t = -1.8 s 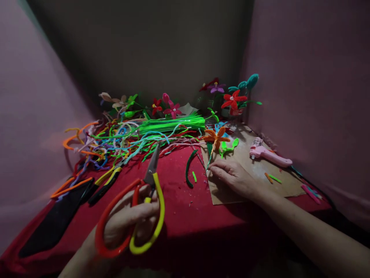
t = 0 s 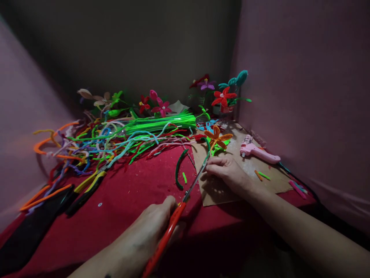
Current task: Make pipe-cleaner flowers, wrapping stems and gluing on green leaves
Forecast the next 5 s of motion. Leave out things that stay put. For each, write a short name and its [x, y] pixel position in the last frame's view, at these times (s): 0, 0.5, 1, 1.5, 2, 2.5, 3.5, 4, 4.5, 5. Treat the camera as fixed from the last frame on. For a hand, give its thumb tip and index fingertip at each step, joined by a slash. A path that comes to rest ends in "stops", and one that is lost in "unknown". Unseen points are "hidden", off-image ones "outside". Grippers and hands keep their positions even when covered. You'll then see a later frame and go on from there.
red and yellow scissors: [178, 212] [172, 212] [145, 195] [127, 184] stops
orange pipe-cleaner flower: [215, 141] [212, 140] [219, 144] [220, 143] [228, 133] [223, 129] [225, 136] stops
white tape roll: hidden [217, 168] [217, 166] [217, 166] [216, 160] hidden hidden [212, 162] [231, 176] [234, 183]
left hand: [181, 226]/[172, 226] [170, 231]/[166, 237] unknown
right hand: [206, 169]/[205, 176] [210, 161]/[204, 165] [210, 158]/[205, 162] [210, 158]/[204, 162] [206, 152]/[202, 154] [196, 152]/[193, 157] [208, 155]/[205, 161] [204, 162]/[201, 157] [220, 178]/[218, 170] [232, 163]/[230, 163]

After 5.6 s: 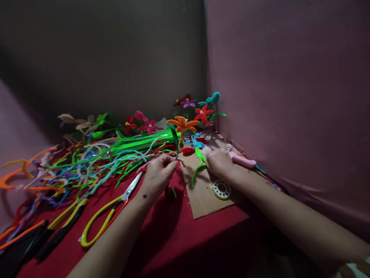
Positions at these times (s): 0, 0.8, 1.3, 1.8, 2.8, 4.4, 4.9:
orange pipe-cleaner flower: [183, 127] [182, 128] [160, 161] [175, 153] [176, 147] [211, 116] [198, 125]
left hand: [179, 163]/[176, 167] [180, 163]/[175, 163] [164, 159]/[166, 165] unknown
right hand: [209, 160]/[210, 162] [177, 160]/[181, 164] [173, 177]/[173, 178] [173, 174]/[174, 176] [177, 176]/[178, 180] [203, 138]/[200, 138] [198, 147]/[196, 143]

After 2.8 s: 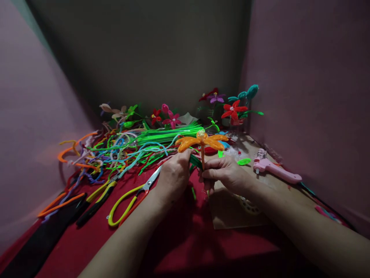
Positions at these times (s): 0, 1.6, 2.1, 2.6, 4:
orange pipe-cleaner flower: [202, 144] [247, 112] [226, 121] [221, 125] [231, 132]
left hand: [186, 159]/[192, 152] [187, 161]/[188, 162] [184, 172]/[185, 170] [181, 168]/[182, 168] [181, 157]/[182, 158]
right hand: [201, 177]/[202, 181] [232, 137]/[229, 137] [224, 147]/[221, 142] [224, 147]/[220, 139] unknown

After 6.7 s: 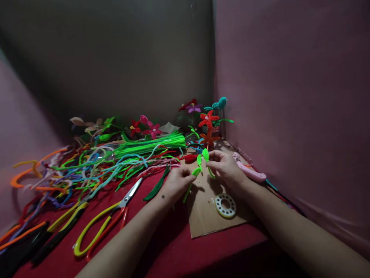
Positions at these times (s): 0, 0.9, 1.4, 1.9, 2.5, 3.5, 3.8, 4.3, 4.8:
light green pipe-cleaner leaf: [194, 177] [188, 178] [188, 177] [185, 174] [176, 168] [179, 172] stops
light green pipe-cleaner leaf: [206, 158] [202, 167] stops
pink glue gun: [249, 171] [249, 171] [237, 166] [241, 153] [195, 153] [192, 161] stops
left hand: [196, 177]/[193, 181] [194, 177]/[192, 177] [193, 176]/[189, 176] [190, 172]/[188, 176] [179, 169]/[178, 167] [178, 167]/[183, 174] [178, 167]/[183, 175] [178, 168]/[182, 175] [178, 168]/[180, 177]
right hand: [206, 164]/[206, 160] [233, 151]/[228, 149] [246, 172]/[239, 164] [243, 163]/[237, 157] [211, 159]/[205, 160] [208, 169]/[203, 169] [208, 170]/[203, 169] [207, 170]/[203, 171] [208, 170]/[205, 173]

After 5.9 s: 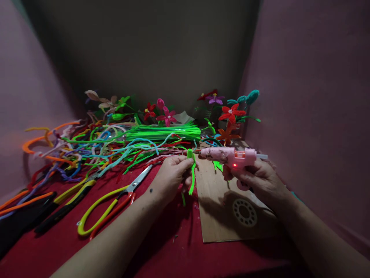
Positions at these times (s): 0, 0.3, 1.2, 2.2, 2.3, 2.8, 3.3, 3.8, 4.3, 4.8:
right hand: [233, 171]/[228, 173] [233, 171]/[228, 172] [233, 171]/[227, 172] [233, 171]/[227, 172] [233, 171]/[228, 172] [233, 170]/[226, 171] [232, 172]/[224, 169] [232, 172]/[221, 165] [233, 172]/[223, 167] [233, 172]/[224, 168]

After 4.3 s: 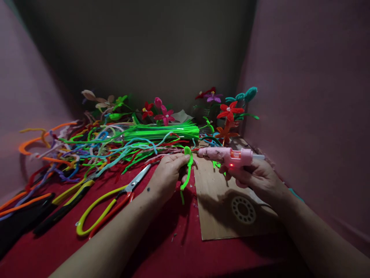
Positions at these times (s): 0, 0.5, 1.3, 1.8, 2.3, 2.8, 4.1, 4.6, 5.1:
left hand: [192, 157]/[192, 166] [194, 158]/[193, 167] [191, 156]/[189, 168] [191, 156]/[185, 167] [191, 158]/[185, 172] [191, 157]/[185, 170] stops
right hand: [230, 170]/[220, 166] [230, 170]/[221, 167] [232, 171]/[223, 169] [231, 167]/[213, 154] [231, 169]/[218, 160] [231, 170]/[218, 161] [234, 170]/[219, 158] [235, 171]/[216, 154] [233, 171]/[221, 164]

